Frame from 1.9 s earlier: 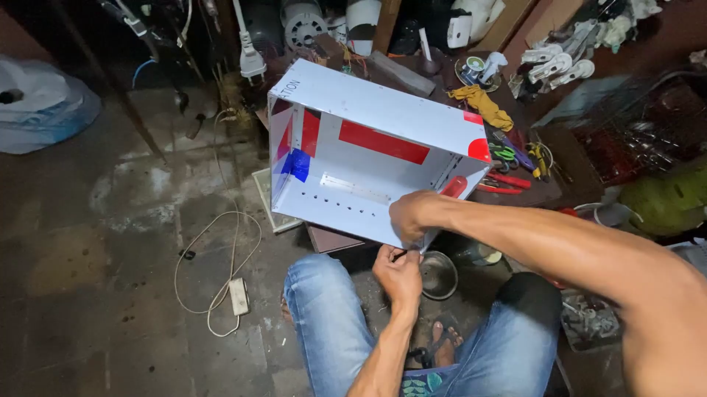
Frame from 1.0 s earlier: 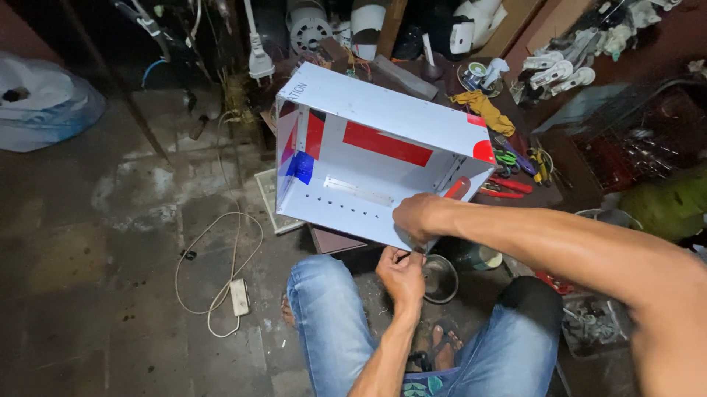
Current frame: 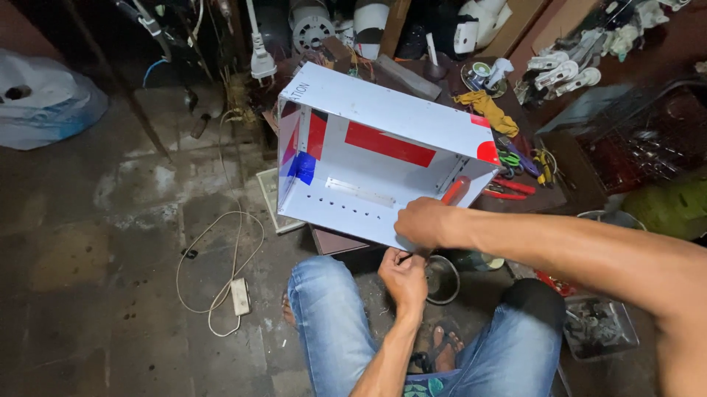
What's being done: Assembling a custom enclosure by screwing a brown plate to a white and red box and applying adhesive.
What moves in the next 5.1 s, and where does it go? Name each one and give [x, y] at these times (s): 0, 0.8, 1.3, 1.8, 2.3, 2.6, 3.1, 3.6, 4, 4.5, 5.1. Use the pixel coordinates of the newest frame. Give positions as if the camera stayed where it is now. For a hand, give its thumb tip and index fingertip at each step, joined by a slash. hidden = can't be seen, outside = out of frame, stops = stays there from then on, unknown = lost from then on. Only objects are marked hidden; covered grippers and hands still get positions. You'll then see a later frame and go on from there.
white and red box with brown plate: [382, 163] [382, 163] [382, 162] [380, 165] [378, 166] [381, 159] [380, 162] [498, 136] [541, 175] [531, 181] [534, 186]
metal file with orange handle: [446, 201] [446, 203] [448, 205] [446, 202] [447, 202] [454, 225] [493, 117] [649, 78] [651, 153] [630, 164] [621, 169]
left hand: [419, 256]/[412, 247] [418, 259]/[414, 250] [418, 256]/[413, 248] [420, 258]/[415, 253] [422, 253]/[416, 250] [418, 252]/[416, 246] [426, 249]/[418, 246] [415, 228]/[431, 218] [482, 232]/[507, 241] [516, 243]/[536, 250] [538, 258]/[553, 269]
right hand: [416, 233]/[421, 235] [416, 233]/[419, 233] [415, 232]/[422, 239] [422, 233]/[427, 239] [417, 230]/[426, 237] [414, 254]/[415, 248] [435, 133]/[434, 121] [594, 102]/[611, 114] [604, 166]/[610, 168] [586, 173]/[591, 175] [582, 179]/[577, 184]

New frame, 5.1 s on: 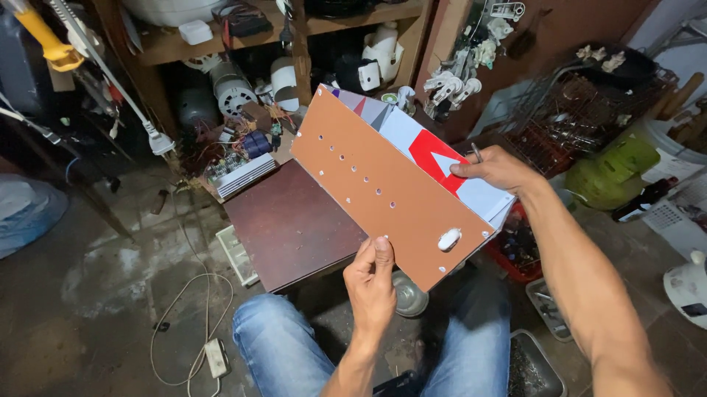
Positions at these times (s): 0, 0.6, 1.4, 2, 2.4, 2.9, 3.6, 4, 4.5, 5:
white and red box with brown plate: [400, 185] [398, 186] [391, 189] [374, 190] [373, 188] [363, 194] [337, 160] [328, 174] [321, 183] [297, 200]
metal file with orange handle: [478, 156] [476, 155] [464, 163] [452, 166] [452, 166] [442, 169] [410, 133] [408, 166] [396, 172] [369, 158]
left hand: [382, 241]/[408, 248] [384, 245]/[407, 244] [397, 248]/[406, 241] [412, 260]/[382, 243] [414, 263]/[382, 242] [394, 265]/[361, 245] [343, 263]/[349, 252] [351, 261]/[354, 258] [358, 261]/[356, 256] [368, 255]/[360, 249]
right hand: [453, 170]/[453, 175] [452, 171]/[451, 176] [440, 178]/[439, 183] [428, 178]/[427, 184] [425, 178]/[428, 186] [417, 181]/[429, 191] [386, 134]/[391, 113] [369, 162]/[362, 145] [357, 174]/[346, 162] [329, 181]/[318, 172]

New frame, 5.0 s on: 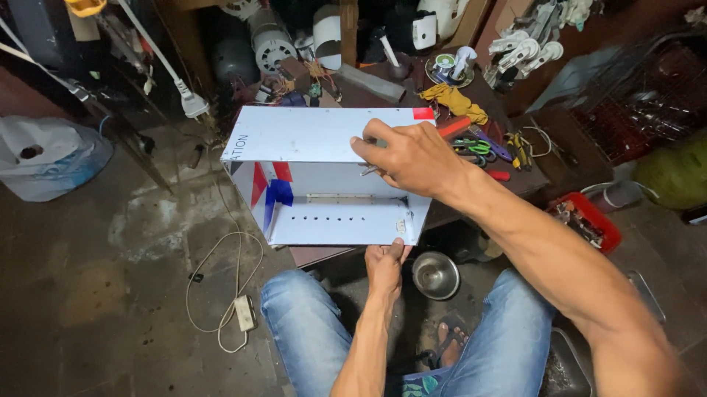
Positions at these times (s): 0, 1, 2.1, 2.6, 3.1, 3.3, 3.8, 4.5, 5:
white and red box with brown plate: [334, 176] [338, 161] [334, 170] [343, 170] [342, 171] [341, 172] stops
metal file with orange handle: [425, 140] [478, 301] [455, 316] [408, 213] [405, 211] [404, 210] [404, 212] [404, 211] [416, 187]
left hand: [404, 241]/[395, 231] [399, 211]/[398, 217] [395, 222]/[392, 221] [390, 224]/[391, 230] stops
right hand: [374, 162]/[362, 151] [452, 297]/[451, 290] [451, 326]/[458, 307] [411, 211]/[419, 217] [409, 206]/[410, 207] [409, 204]/[409, 206] [411, 206]/[410, 207] [408, 208]/[409, 209] [405, 216]/[413, 219]

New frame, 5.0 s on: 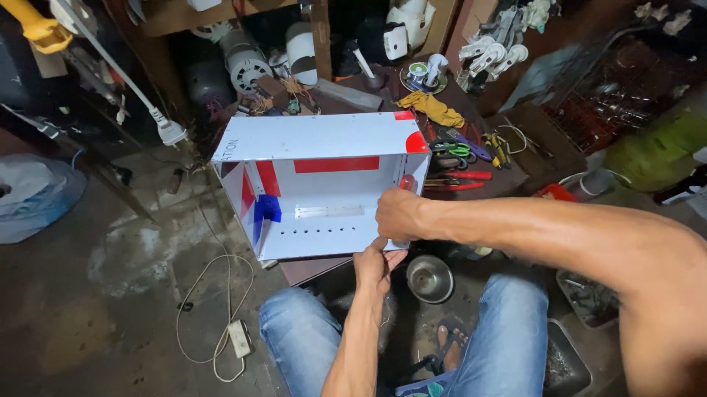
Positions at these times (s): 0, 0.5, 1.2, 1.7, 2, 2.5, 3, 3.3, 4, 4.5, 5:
white and red box with brown plate: [324, 185] [324, 183] [323, 181] [323, 182] [323, 183] [323, 181] [323, 160] [327, 153] [335, 173] [337, 173] [341, 173]
metal file with orange handle: [404, 195] [400, 191] [397, 191] [394, 192] [402, 193] [412, 193] [448, 183] [444, 161] [444, 166] [437, 179] [437, 180]
left hand: [386, 234]/[388, 238] [389, 228]/[392, 234] [387, 230]/[390, 233] [385, 229]/[391, 233] [384, 228]/[393, 234] [385, 228]/[391, 233] [383, 212]/[377, 221] [385, 201]/[385, 210] [397, 221]/[389, 230] [403, 212]/[392, 226] [409, 220]/[395, 226]
right hand: [396, 225]/[404, 227] [396, 223]/[401, 228] [385, 224]/[390, 227] [383, 228]/[389, 229] [388, 228]/[397, 230] [387, 228]/[393, 232] [402, 182]/[403, 178] [397, 152]/[397, 150] [405, 163]/[400, 161] [404, 159]/[403, 159] [407, 158]/[407, 158]

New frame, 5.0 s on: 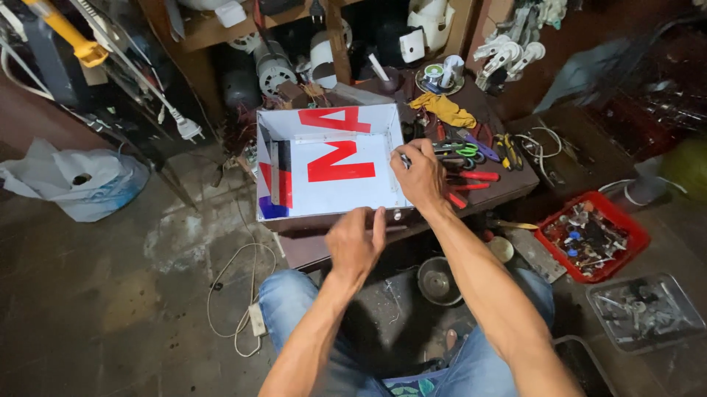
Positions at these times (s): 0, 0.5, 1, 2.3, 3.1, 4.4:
white and red box with brown plate: [334, 168] [333, 173] [336, 202] stops
metal file with orange handle: [425, 176] [421, 159] [423, 149] hidden hidden hidden
left hand: [382, 211]/[371, 217] [347, 225]/[350, 221] [355, 243]/[346, 231] [422, 242]/[407, 226] [419, 238]/[412, 231] [423, 240]/[412, 230]
right hand: [395, 155]/[397, 155] [405, 148]/[404, 146] [404, 140]/[399, 145] [408, 151]/[403, 151] stops

